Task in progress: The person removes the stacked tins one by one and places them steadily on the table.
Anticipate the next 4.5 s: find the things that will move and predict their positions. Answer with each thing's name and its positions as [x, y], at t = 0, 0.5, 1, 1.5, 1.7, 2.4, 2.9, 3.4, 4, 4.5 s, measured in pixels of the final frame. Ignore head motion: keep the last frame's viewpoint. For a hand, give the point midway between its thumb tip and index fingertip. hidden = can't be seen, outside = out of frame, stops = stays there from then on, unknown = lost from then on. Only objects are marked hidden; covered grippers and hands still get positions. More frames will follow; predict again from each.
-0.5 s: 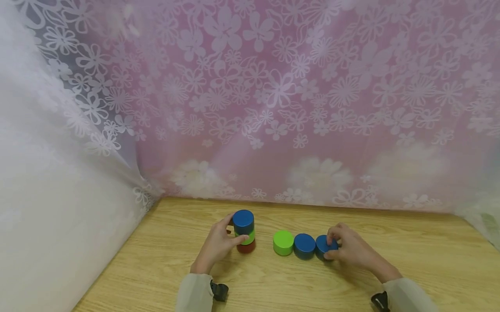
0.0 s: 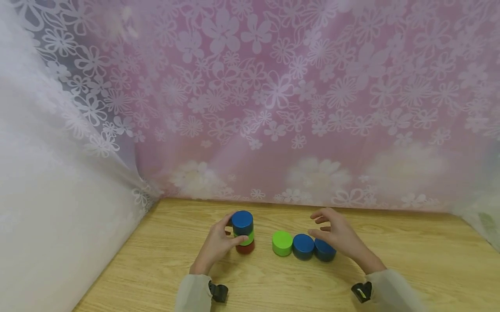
left hand: [249, 223] [251, 231] stops
right hand: [313, 224] [292, 218] [271, 218] [264, 217] [262, 217] [252, 219] [247, 220] [246, 221] [247, 221] [251, 222]

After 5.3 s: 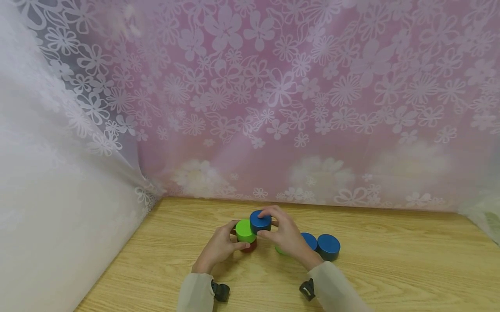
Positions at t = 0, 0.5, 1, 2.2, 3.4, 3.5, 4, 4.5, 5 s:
blue round tin: [260, 222] [268, 222] [276, 222] [297, 221] [314, 227] [316, 228] [329, 226] [338, 228] [343, 228]
right hand: [262, 224] [270, 224] [278, 224] [298, 222] [318, 230] [320, 231] [331, 229] [341, 230] [346, 231]

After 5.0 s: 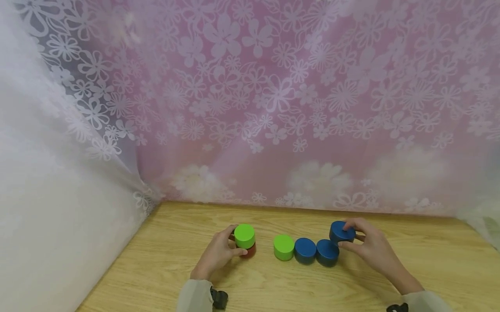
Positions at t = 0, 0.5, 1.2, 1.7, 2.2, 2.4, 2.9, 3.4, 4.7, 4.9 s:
blue round tin: [341, 233] [346, 236] [349, 241] [350, 248] [350, 254] stops
right hand: [345, 236] [348, 240] [353, 247] [355, 253] [354, 258] [354, 258] [346, 241] [324, 228] [280, 223] [276, 223]

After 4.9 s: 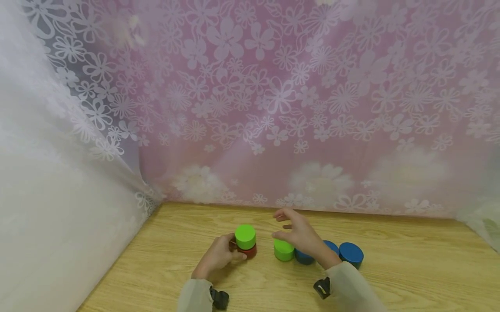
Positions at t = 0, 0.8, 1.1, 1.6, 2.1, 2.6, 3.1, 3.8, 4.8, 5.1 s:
lime green round tin: [245, 237] [245, 237] [245, 237] [245, 237] [245, 236] [245, 237] [251, 234] [261, 233] [277, 232] [281, 232]
right hand: [277, 224] [263, 225] [259, 226] [252, 231] [248, 232] [247, 234] [253, 234] [263, 235] [278, 234] [283, 233]

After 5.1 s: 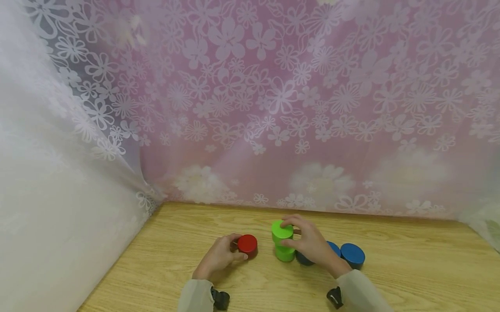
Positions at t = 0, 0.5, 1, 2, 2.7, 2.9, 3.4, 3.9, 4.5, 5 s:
lime green round tin: [282, 232] [291, 232] [298, 233] [312, 236] [330, 236] [337, 237] [348, 236] [358, 237] [370, 240] [374, 243]
right hand: [284, 233] [292, 233] [299, 234] [314, 237] [332, 236] [338, 238] [348, 237] [359, 237] [371, 240] [374, 243]

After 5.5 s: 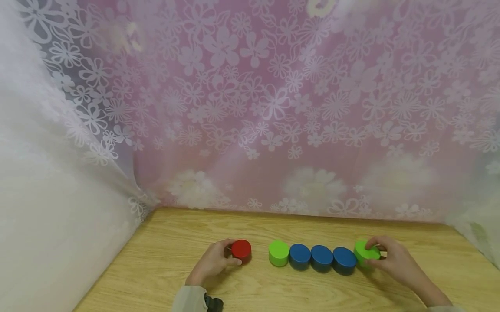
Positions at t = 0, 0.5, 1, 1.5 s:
lime green round tin: [366, 253] [367, 263] stops
right hand: [368, 254] [370, 264] [372, 246] [373, 238]

